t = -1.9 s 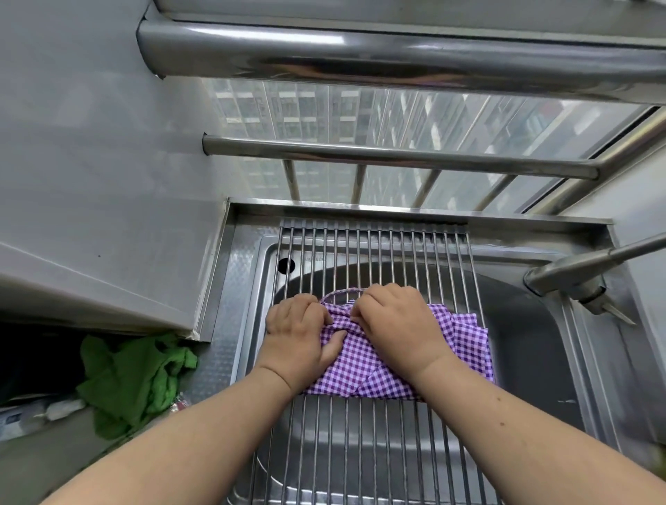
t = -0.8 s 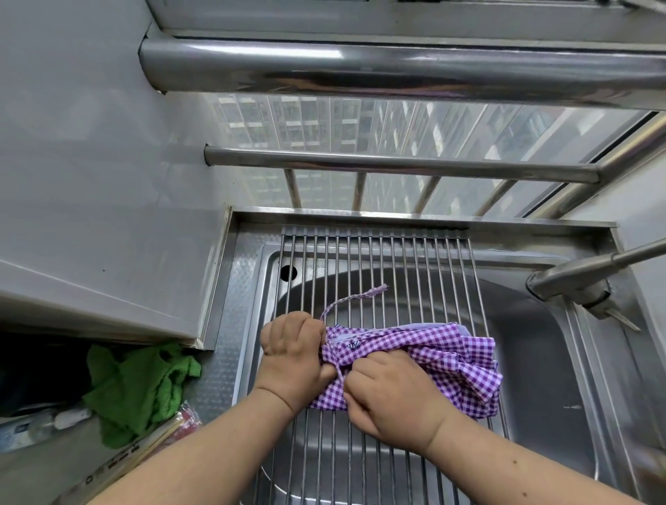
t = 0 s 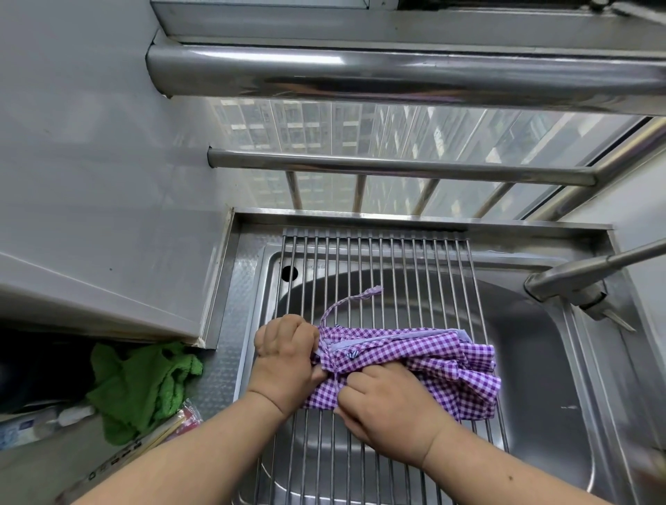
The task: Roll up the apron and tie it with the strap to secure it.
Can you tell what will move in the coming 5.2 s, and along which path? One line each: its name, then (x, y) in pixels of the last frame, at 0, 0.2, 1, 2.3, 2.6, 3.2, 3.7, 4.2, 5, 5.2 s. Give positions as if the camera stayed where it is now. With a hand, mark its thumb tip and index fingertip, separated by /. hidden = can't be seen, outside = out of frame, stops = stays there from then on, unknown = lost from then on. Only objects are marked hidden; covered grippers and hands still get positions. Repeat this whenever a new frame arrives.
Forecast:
purple checkered apron: (401, 370) (401, 369) (393, 364) (376, 408) (382, 414) (367, 422) (359, 418) (360, 415) (368, 427) (374, 429)
left hand: (329, 356)/(309, 345) (331, 356)/(309, 354) (325, 321)/(319, 328) (306, 266)/(333, 276) (349, 283)/(361, 295) (364, 330)/(374, 329) (380, 363)/(371, 358) (398, 368)/(423, 341) (381, 379)/(411, 353) (406, 371)/(419, 350)
right hand: (338, 408)/(355, 411) (337, 412)/(354, 416) (341, 387)/(357, 368) (407, 338)/(383, 348) (404, 353)/(382, 357) (397, 356)/(388, 371) (388, 356)/(399, 377) (418, 363)/(408, 371) (434, 371)/(443, 388) (418, 348)/(426, 365)

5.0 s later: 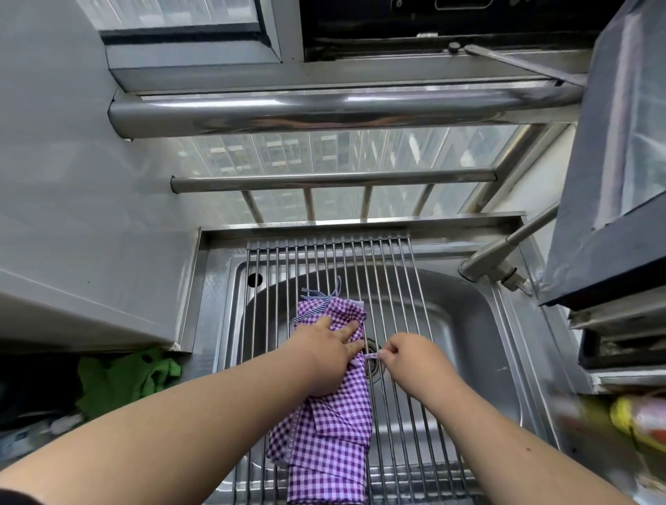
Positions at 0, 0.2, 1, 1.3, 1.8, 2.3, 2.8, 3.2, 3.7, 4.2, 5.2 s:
purple checkered apron: (328, 403) (332, 403) (333, 404) (331, 404) (331, 409) (332, 412) (324, 416) (323, 418) (322, 418) (321, 420) (316, 420)
left hand: (336, 361)/(363, 337) (354, 349)/(368, 332) (358, 342)/(356, 337) (357, 345)/(368, 335) (355, 345)/(361, 354) (351, 330)/(350, 342) (347, 342)/(345, 350) (350, 351)/(345, 350) (345, 358)/(342, 354) (346, 355)/(343, 354) (339, 340)/(335, 345)
right hand: (382, 349)/(389, 362) (366, 330)/(373, 343) (363, 334)/(361, 328) (353, 350)/(352, 339) (356, 348)/(359, 350) (361, 352)/(362, 355) (364, 331)/(364, 338) (361, 336)/(362, 341) (361, 343)/(362, 349) (350, 356)/(338, 357) (358, 370)/(371, 385)

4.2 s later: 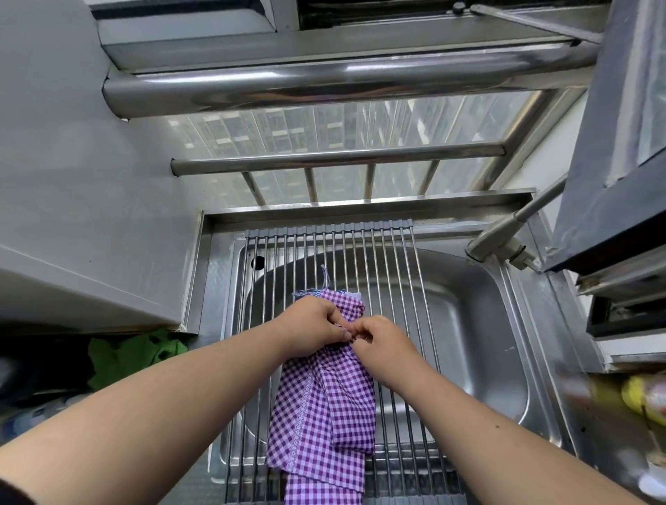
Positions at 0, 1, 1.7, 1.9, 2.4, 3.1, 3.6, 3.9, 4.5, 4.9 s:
purple checkered apron: (325, 398) (320, 398) (321, 409) (322, 410) (325, 410) (321, 408) (319, 410) (320, 411) (320, 415) (322, 418)
left hand: (349, 335)/(347, 334) (342, 320)/(338, 325) (354, 336)/(354, 340) (354, 345)/(354, 341) (352, 340)/(362, 340) (352, 343)/(345, 343) (341, 344)/(345, 341) (343, 342)/(345, 342) (344, 353)/(342, 339) (348, 348)/(349, 345)
right hand: (354, 336)/(342, 337) (361, 350)/(374, 364) (358, 364)/(363, 366) (358, 356)/(362, 368) (361, 363)/(364, 379) (366, 341)/(355, 350) (347, 341)/(349, 345) (347, 346)/(355, 349) (350, 337)/(346, 338) (348, 352)/(342, 354)

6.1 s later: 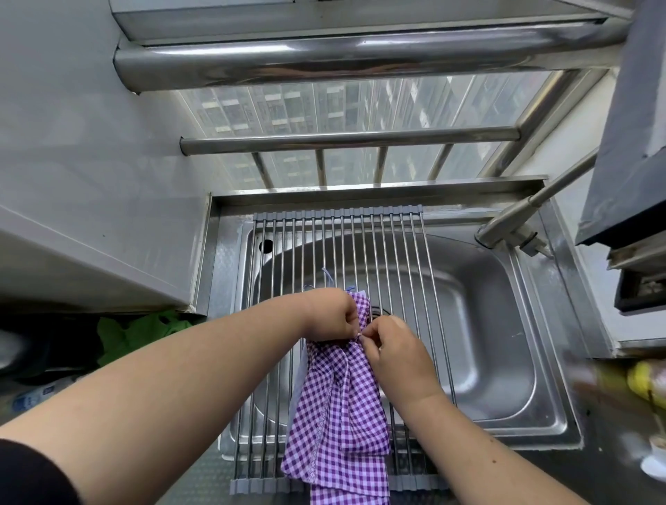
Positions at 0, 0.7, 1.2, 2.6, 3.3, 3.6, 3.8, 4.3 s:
purple checkered apron: (339, 399) (330, 400) (330, 398) (326, 396) (321, 344) (321, 322) (303, 315) (259, 237)
left hand: (354, 328)/(350, 330) (343, 328)/(336, 328) (343, 328)/(351, 329) (327, 323)/(310, 308) (285, 299)/(304, 284) (294, 285)/(308, 239) (265, 250)/(295, 208) outside
right hand: (363, 332)/(366, 339) (353, 339)/(360, 347) (353, 339)/(361, 348) (351, 314)/(359, 325) (355, 223)/(335, 234) (353, 172)/(334, 183) (327, 141)/(318, 169) outside/(295, 2)

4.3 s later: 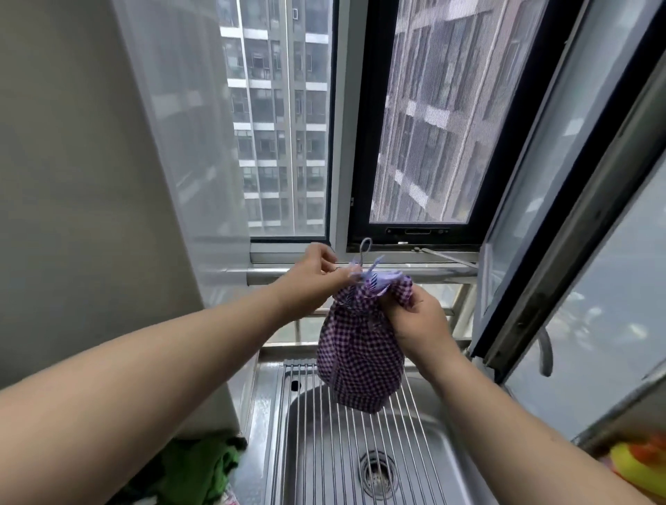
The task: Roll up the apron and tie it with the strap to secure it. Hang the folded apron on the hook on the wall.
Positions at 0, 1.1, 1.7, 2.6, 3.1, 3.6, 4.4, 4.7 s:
purple checkered apron: (361, 342) (446, 384) (426, 436) hidden hidden hidden hidden hidden
left hand: (359, 263)/(343, 268) (427, 276)/(426, 276) (517, 327)/(516, 324) unknown
right hand: (377, 282)/(372, 285) (455, 318)/(458, 320) (489, 350)/(490, 319) unknown

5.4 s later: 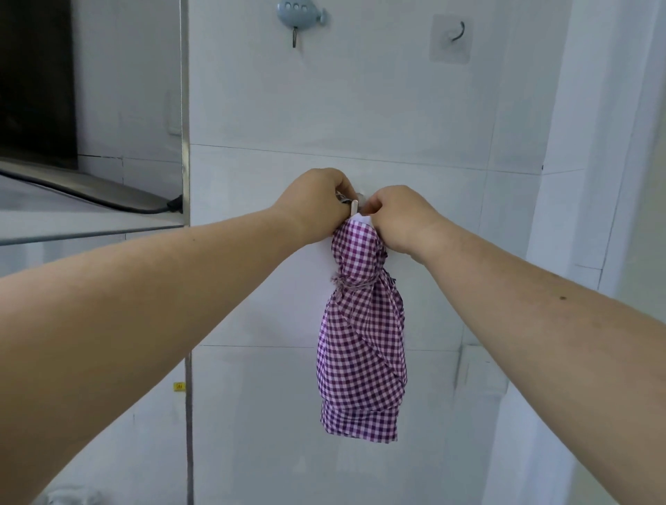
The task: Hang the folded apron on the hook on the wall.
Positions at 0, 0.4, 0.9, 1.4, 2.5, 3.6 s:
purple checkered apron: (360, 329) (350, 340) (344, 349) (334, 348) (342, 344) (350, 340)
left hand: (349, 198)/(350, 197) (340, 220)/(344, 217) (350, 199)/(346, 197) (353, 212)/(354, 215) (357, 270)/(350, 272) (351, 323)/(332, 312)
right hand: (363, 218)/(356, 221) (325, 270)/(371, 259) (384, 282)/(371, 284) (366, 264)/(355, 269) (358, 277)/(364, 278) (356, 346)/(366, 336)

